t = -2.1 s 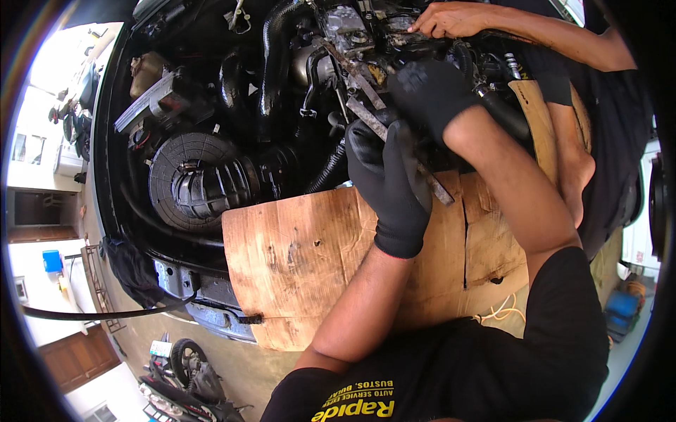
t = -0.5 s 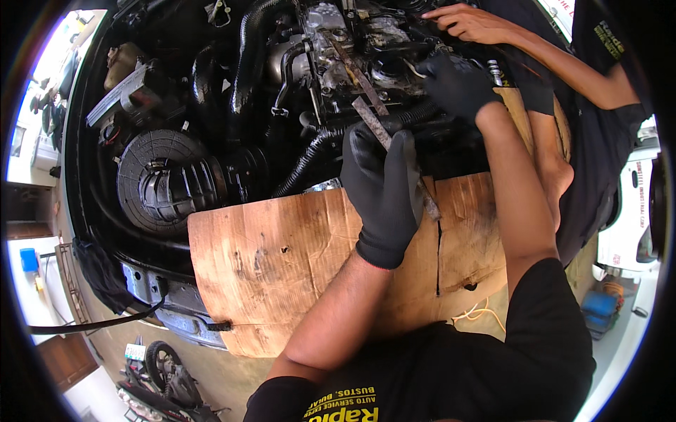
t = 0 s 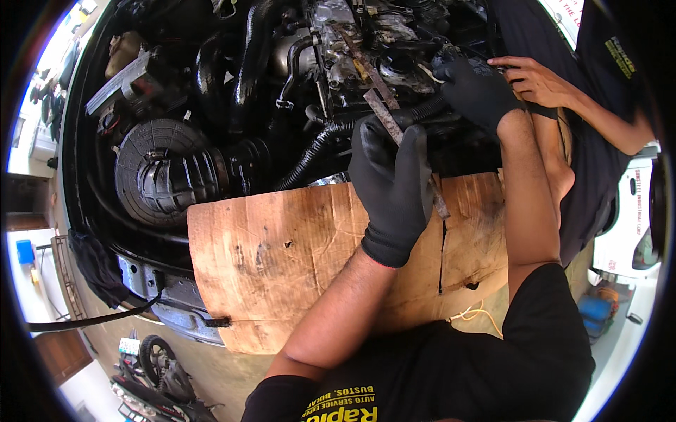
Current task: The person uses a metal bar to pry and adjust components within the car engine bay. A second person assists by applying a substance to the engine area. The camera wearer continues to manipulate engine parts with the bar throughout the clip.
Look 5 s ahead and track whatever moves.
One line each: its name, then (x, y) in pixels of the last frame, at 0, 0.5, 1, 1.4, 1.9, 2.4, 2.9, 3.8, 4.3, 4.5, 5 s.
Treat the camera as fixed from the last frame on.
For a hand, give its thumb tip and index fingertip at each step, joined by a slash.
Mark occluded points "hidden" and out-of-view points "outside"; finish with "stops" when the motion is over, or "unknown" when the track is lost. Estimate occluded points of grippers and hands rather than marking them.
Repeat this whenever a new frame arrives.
pink and white toothbrush: (430, 74) (435, 76) (440, 83) (443, 98) (440, 87) (442, 85) (454, 102) (432, 59) (438, 60) stops
right hand: (445, 78)/(441, 64) (457, 94)/(454, 85) (461, 108)/(455, 96) (464, 117)/(459, 107) (464, 114)/(456, 102) (467, 111)/(459, 103) (481, 113)/(470, 100) (431, 35)/(435, 34) (444, 38)/(445, 37) stops

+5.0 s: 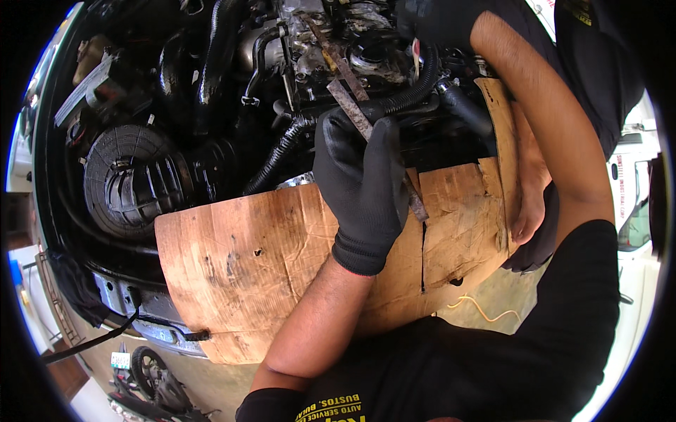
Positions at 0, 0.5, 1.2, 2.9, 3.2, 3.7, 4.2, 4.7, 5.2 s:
pink and white toothbrush: (415, 49) (413, 57) (403, 67) (395, 68) (406, 72) (393, 71) (389, 65) (402, 78) (410, 73)
left hand: (378, 123)/(375, 111) (387, 125)/(377, 114) (373, 131)/(366, 113) (371, 133)/(368, 117) (377, 132)/(376, 120) (377, 128)/(379, 115) (361, 137)/(368, 124) (367, 132)/(361, 120) (357, 130)/(362, 116)
right hand: (417, 26)/(421, 26) (408, 25)/(412, 25) (405, 42)/(408, 43) (407, 52)/(407, 53) (414, 51)/(416, 53) (404, 51)/(393, 44) (404, 42)/(395, 38) (408, 49)/(401, 45) (415, 44)/(406, 40)

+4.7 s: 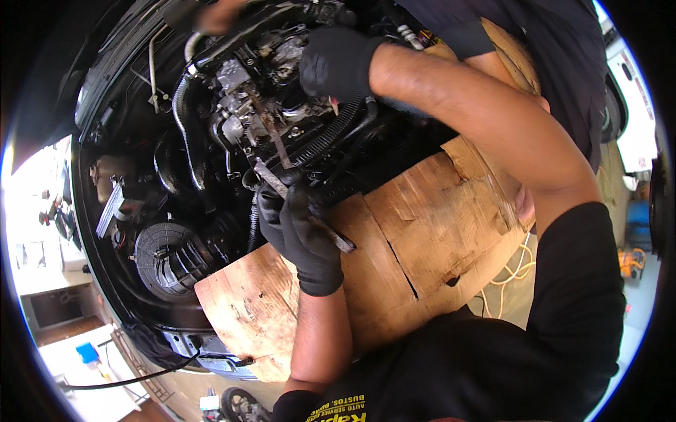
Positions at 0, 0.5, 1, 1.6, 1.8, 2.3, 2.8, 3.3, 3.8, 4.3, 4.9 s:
rusty bent metal bar: (278, 185) (268, 185) (276, 183) (274, 179) (280, 175) (283, 167) (279, 174) (264, 172) (250, 182) (271, 176) (274, 175)
pink and white toothbrush: (334, 102) (338, 94) (343, 85) (337, 97) (333, 95) (335, 90) (343, 102) (346, 98) (350, 95) (353, 92) hidden
left hand: (287, 191)/(294, 173) (283, 191)/(288, 173) (290, 192)/(296, 173) (290, 184)/(286, 173) (297, 181)/(290, 168) (301, 171)/(296, 164) (294, 178)/(293, 168) (283, 201)/(272, 170) (276, 190)/(265, 165) (285, 181)/(285, 173) (291, 179)/(288, 169)
right hand: (324, 74)/(317, 74) (321, 70)/(316, 68) (361, 69)/(354, 66) (364, 101)/(356, 93) (354, 114)/(358, 109) (349, 121)/(353, 125) (365, 113)/(362, 109) (367, 116)/(370, 68) (347, 99)/(349, 74) (369, 97)/(364, 77) (339, 99)/(343, 94)

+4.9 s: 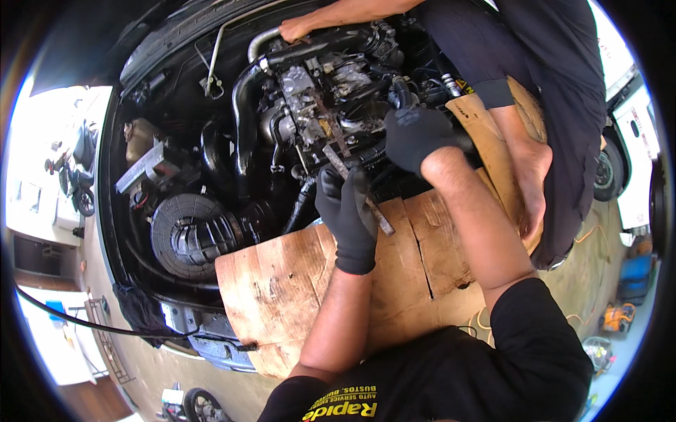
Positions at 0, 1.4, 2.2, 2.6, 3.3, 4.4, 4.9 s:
rusty bent metal bar: (339, 165) (347, 160) (342, 161) (350, 159) (355, 161) (350, 159) (348, 160)
pink and white toothbrush: hidden (427, 117) (403, 101) (410, 91) (412, 71) hidden hidden
left hand: (353, 171)/(352, 163) (365, 164)/(363, 166) (362, 166)/(360, 164) (368, 166)/(364, 164) (374, 167)/(371, 165) (369, 166)/(365, 163) (365, 169)/(364, 159)
right hand: (396, 121)/(397, 119) (445, 122)/(439, 109) (407, 78)/(410, 77) (417, 75)/(409, 71) (420, 51)/(423, 48) (384, 100)/(382, 96) (386, 95)/(383, 90)

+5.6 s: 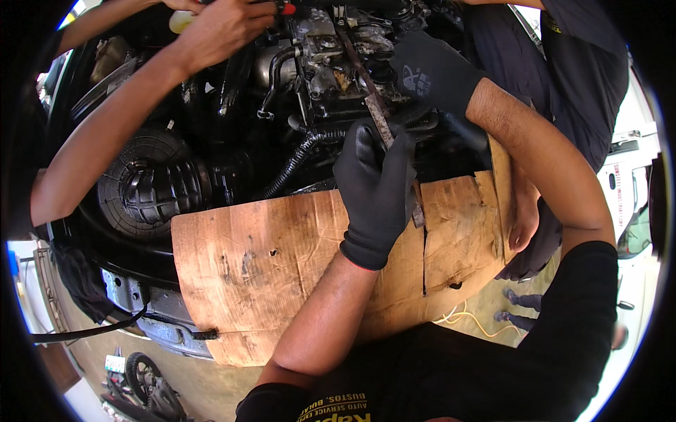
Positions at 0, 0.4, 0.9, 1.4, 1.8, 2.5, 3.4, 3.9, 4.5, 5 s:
rusty bent metal bar: (380, 122) (378, 123) (378, 124) (384, 125) (384, 126) (375, 126) (370, 119) (376, 120) (378, 123) (403, 126)
pink and white toothbrush: hidden (425, 73) (426, 72) (426, 77) (419, 74) (407, 54) (470, 200) (499, 175) (485, 200) (500, 219)
left hand: (398, 135)/(394, 134) (397, 135)/(399, 129) (401, 139)/(398, 135) (404, 142)/(402, 135) (403, 145)/(400, 136) (396, 143)/(393, 136) (381, 133)/(380, 139) (388, 129)/(386, 137) (392, 132)/(386, 144) (420, 142)/(417, 139)
right hand: (410, 68)/(410, 68) (430, 56)/(427, 55) (438, 56)/(432, 48) (437, 59)/(430, 55) (427, 54)/(421, 54) (420, 36)/(423, 36) (483, 227)/(489, 204) (500, 208)/(509, 187) (483, 230)/(499, 208) (425, 210)/(454, 156)

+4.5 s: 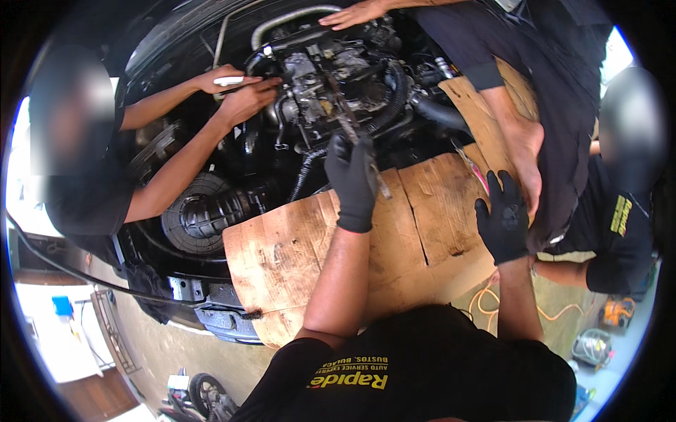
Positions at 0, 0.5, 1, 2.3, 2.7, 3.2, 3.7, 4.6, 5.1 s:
rusty bent metal bar: (351, 133) (371, 129) (406, 158) (415, 132) (423, 127) (446, 147) (431, 72) (399, 37) (409, 53)
pink and white toothbrush: (476, 172) (487, 185) (487, 185) (487, 185) hidden hidden hidden hidden hidden
left hand: (363, 136)/(361, 146) (388, 138)/(385, 136) (394, 149)/(401, 140) (428, 160)/(419, 120) (425, 158)/(412, 116) (428, 170)/(420, 136) (431, 170)/(430, 155) (428, 164)/(426, 154) (384, 146)/(387, 136)
right hand: (483, 200)/(492, 175) (401, 189)/(403, 141) (417, 189)/(431, 165) (434, 151)/(438, 138) (432, 132)/(430, 121) (447, 135)/(443, 127) (406, 81)/(405, 68) (377, 65)/(368, 56) (397, 68)/(389, 61)

